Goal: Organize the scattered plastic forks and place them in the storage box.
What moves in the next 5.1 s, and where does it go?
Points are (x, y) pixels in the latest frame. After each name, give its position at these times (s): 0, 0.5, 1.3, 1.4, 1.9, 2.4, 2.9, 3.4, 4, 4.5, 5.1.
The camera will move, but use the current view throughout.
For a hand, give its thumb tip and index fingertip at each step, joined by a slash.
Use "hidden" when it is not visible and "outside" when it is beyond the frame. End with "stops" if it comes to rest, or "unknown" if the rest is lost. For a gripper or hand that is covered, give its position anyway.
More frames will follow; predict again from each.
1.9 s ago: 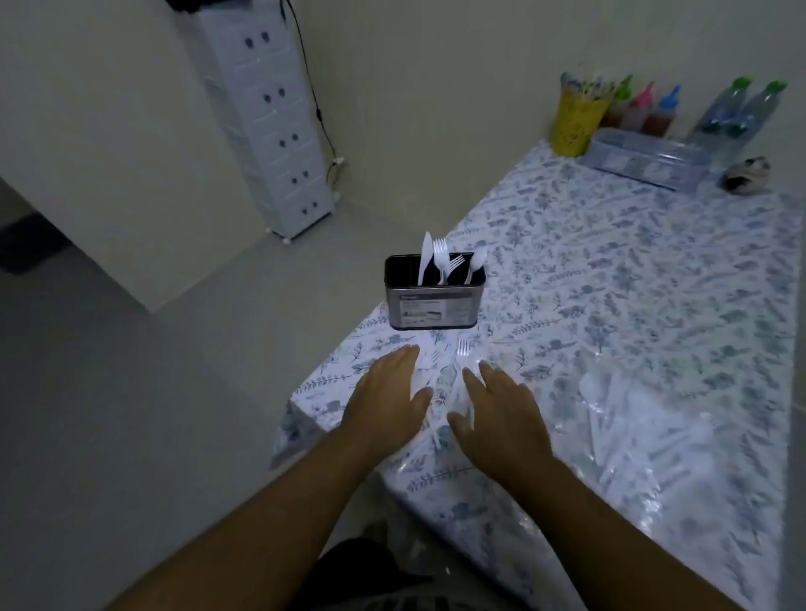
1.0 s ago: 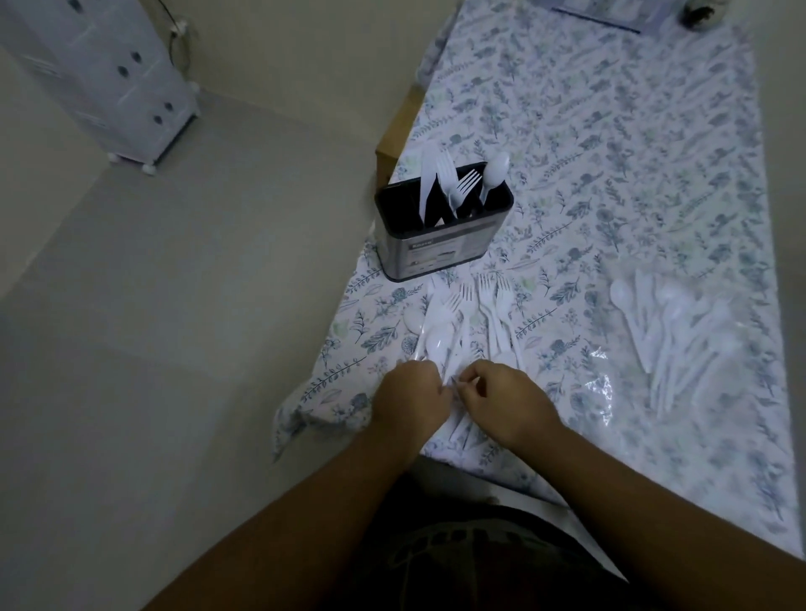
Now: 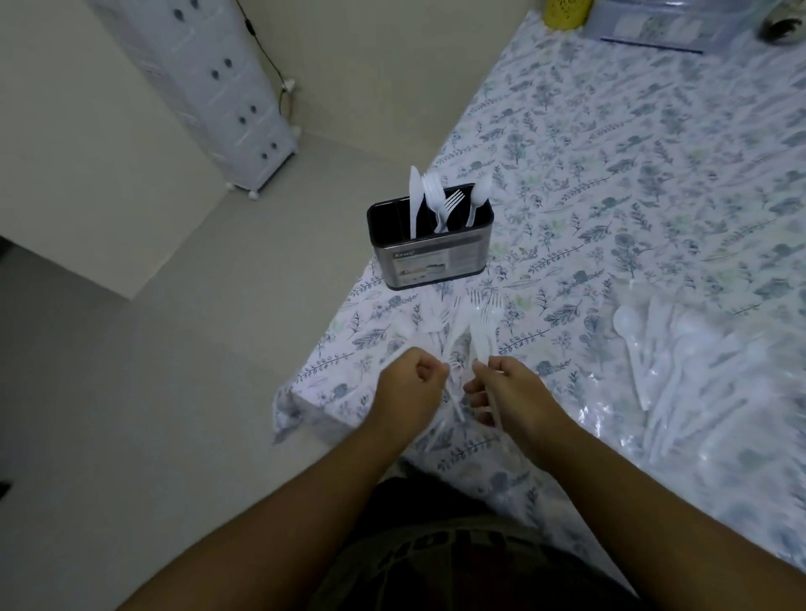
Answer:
bunch of white plastic knives: (485, 365) (488, 359) (485, 355) (482, 367) (500, 387) (487, 408) (494, 409) (456, 325) (445, 329) (449, 342) (494, 401)
left hand: (444, 363)/(438, 373) (423, 385)/(409, 368) (398, 344)/(396, 326) (392, 346)/(391, 329) (384, 372)/(384, 368) (416, 388)/(406, 392) (428, 374)/(432, 337) (404, 379)/(401, 344) (406, 378)/(409, 346) (418, 386)/(417, 349) (464, 379)/(476, 384)
right hand: (476, 364)/(473, 375) (475, 384)/(477, 385) (469, 380)/(468, 371) (475, 384)/(469, 384) (481, 368)/(473, 365) (454, 380)/(449, 384) (473, 386)/(469, 396) (438, 340)/(449, 340) (433, 361)/(455, 353) (446, 364)/(463, 363) (459, 383)/(455, 407)

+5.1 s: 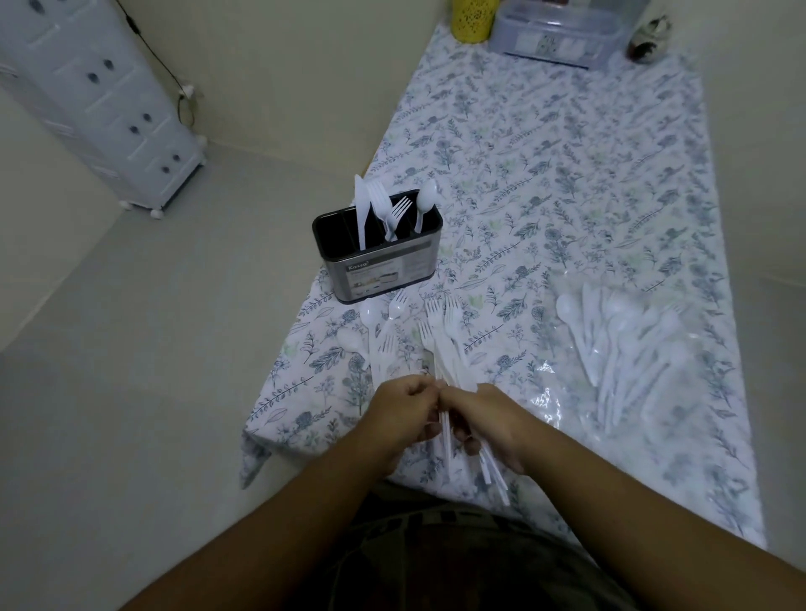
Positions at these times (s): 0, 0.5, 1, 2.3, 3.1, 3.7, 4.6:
bunch of white plastic knives: (471, 403) (484, 401) (491, 357) (500, 377) (485, 391) (534, 396) (447, 359)
left hand: (437, 386)/(449, 389) (458, 373)/(465, 379) (410, 361)/(458, 379) (437, 395)/(420, 400) (455, 378)/(454, 390) (467, 453)/(453, 447) (446, 363)/(453, 352)
right hand: (434, 391)/(433, 416) (468, 395)/(458, 387) (462, 355)/(471, 340) (478, 393)/(477, 386) (456, 393)/(457, 402) (518, 387)/(522, 397) (454, 353)/(437, 374)

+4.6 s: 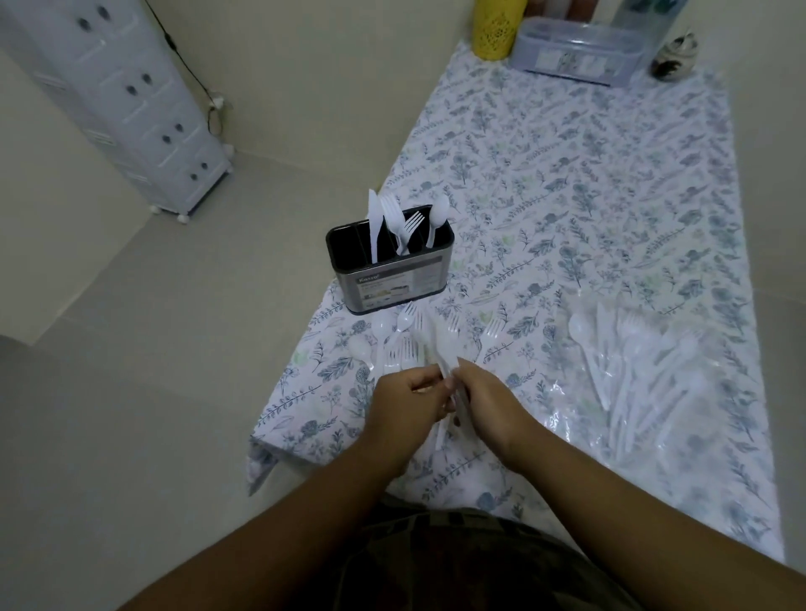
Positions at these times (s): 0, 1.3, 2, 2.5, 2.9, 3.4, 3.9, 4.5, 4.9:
bunch of white plastic knives: (453, 375) (375, 239) stops
bunch of white plastic forks: (416, 343) (416, 343) (416, 343) (416, 343) (416, 343) (416, 343) (472, 413) (471, 407) (480, 415)
left hand: (452, 379)/(459, 369) (350, 257)/(356, 244) (399, 405)/(379, 412) (405, 410)/(384, 420) (393, 409)/(377, 415) (405, 403)/(395, 414) (421, 377)/(410, 398) (457, 390)/(458, 406) (460, 364)/(466, 374)
right hand: (460, 370)/(442, 391) (398, 259)/(403, 250) (429, 405)/(421, 403) (415, 403)/(414, 398) (425, 410)/(416, 406) (410, 395)/(408, 395) (464, 393)/(457, 405) (463, 389)/(457, 405) (475, 393)/(469, 400)

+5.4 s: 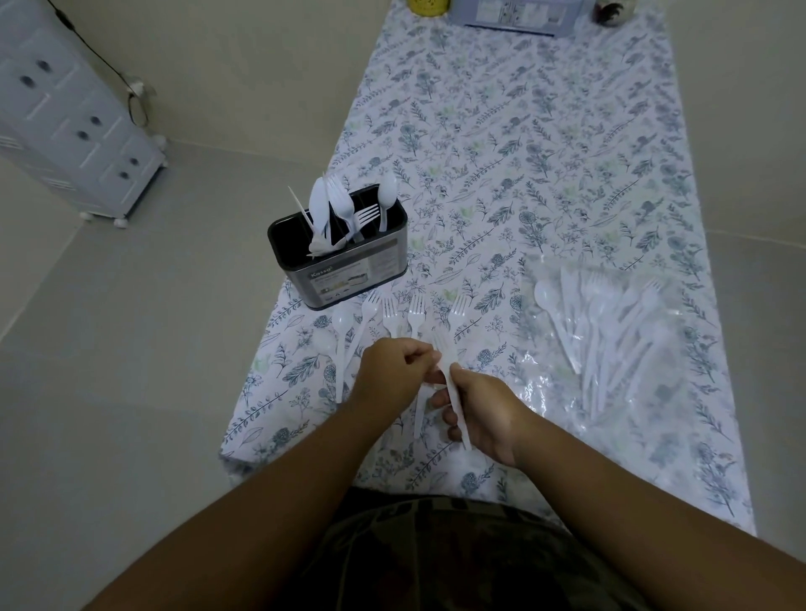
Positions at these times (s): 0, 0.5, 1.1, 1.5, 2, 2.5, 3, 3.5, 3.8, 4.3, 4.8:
bunch of white plastic forks: (455, 391) (458, 391) (436, 379) (447, 389) (464, 399) (453, 386) (497, 396) (477, 384) (434, 397) (429, 403) (458, 366)
left hand: (434, 351)/(434, 349) (395, 354)/(389, 342) (424, 378)/(428, 363) (433, 381)/(441, 374) (392, 356)/(388, 358) (440, 377)/(447, 369) (450, 361)/(436, 356) (465, 408)/(465, 404) (418, 405)/(413, 420) (355, 336)/(350, 335) (412, 355)/(419, 350)
right hand: (452, 367)/(423, 383) (447, 375)/(432, 381) (430, 366)/(414, 377) (436, 381)/(428, 391) (450, 388)/(443, 398) (449, 376)/(436, 387) (487, 391)/(477, 393) (469, 374)/(458, 379) (419, 393)/(411, 396) (413, 401)/(408, 406) (444, 364)/(435, 365)

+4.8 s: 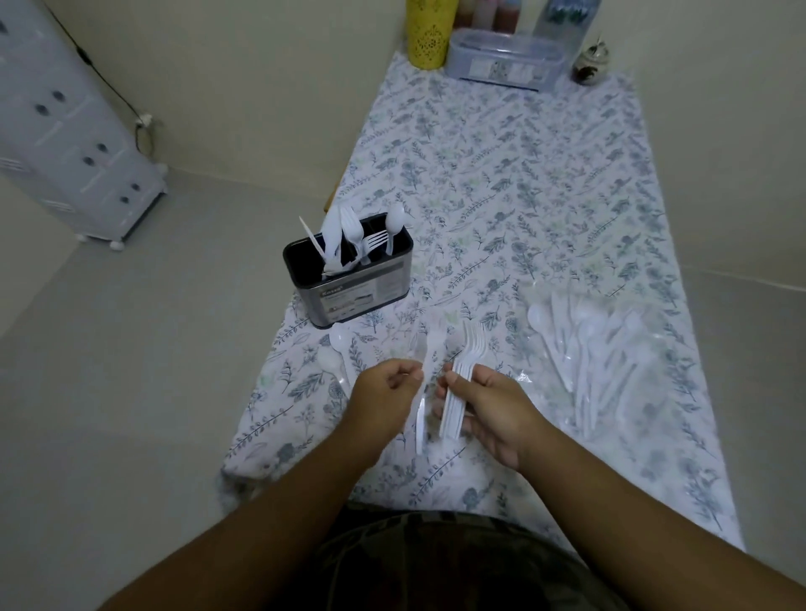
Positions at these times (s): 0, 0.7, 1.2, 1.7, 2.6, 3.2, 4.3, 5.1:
bunch of white plastic forks: (460, 382) (451, 395) (418, 346) (380, 187) (355, 229) stops
bunch of white plastic spoons: (338, 358) (338, 358) (338, 358) (338, 358) (338, 358) (380, 361) (416, 394) (415, 342)
left hand: (417, 369)/(424, 366) (446, 389)/(454, 395) (409, 347)/(407, 333) (361, 193)/(363, 189) (337, 361)/(330, 369) (375, 387)/(371, 403) (384, 401)/(388, 377) (404, 326)/(393, 299)
right hand: (447, 379)/(438, 379) (453, 372)/(446, 403) (422, 344)/(425, 330) (377, 199)/(374, 188) (410, 333)/(420, 320) (429, 373)/(418, 375) (444, 393)/(425, 383) (418, 326)/(413, 308)

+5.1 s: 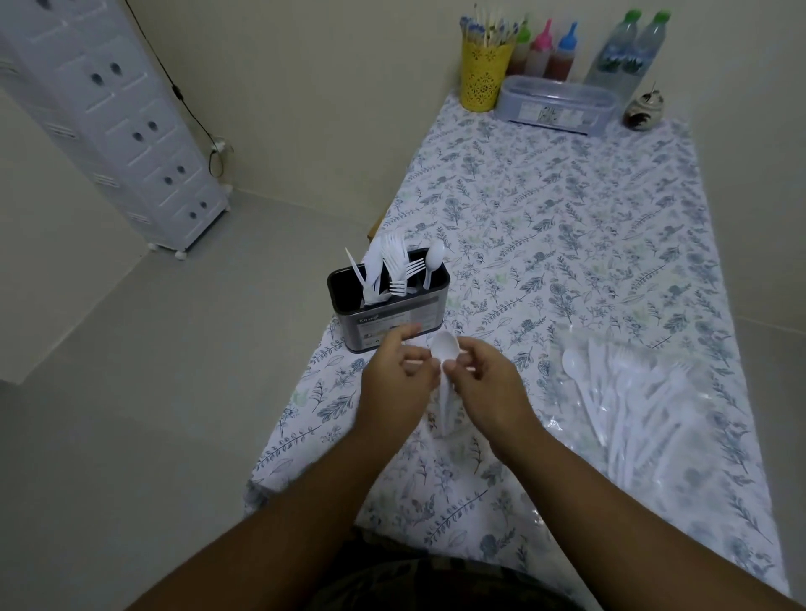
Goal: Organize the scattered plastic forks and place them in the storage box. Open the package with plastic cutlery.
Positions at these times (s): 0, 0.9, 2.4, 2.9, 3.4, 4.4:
bunch of white plastic spoons: (445, 375) (429, 260) stops
clear bag of plastic cutlery: (632, 416) (632, 416) (594, 426) (588, 424) (584, 422) (577, 420)
left hand: (434, 361)/(426, 333) (444, 288)/(459, 258) (445, 520)/(461, 489) (446, 535)/(468, 488) (456, 534)/(488, 488) (502, 436)/(504, 432)
right hand: (448, 362)/(444, 344) (488, 332)/(480, 318) (483, 503)/(495, 493) (511, 482)/(512, 496) (538, 475)/(540, 487) (504, 472)/(495, 476)

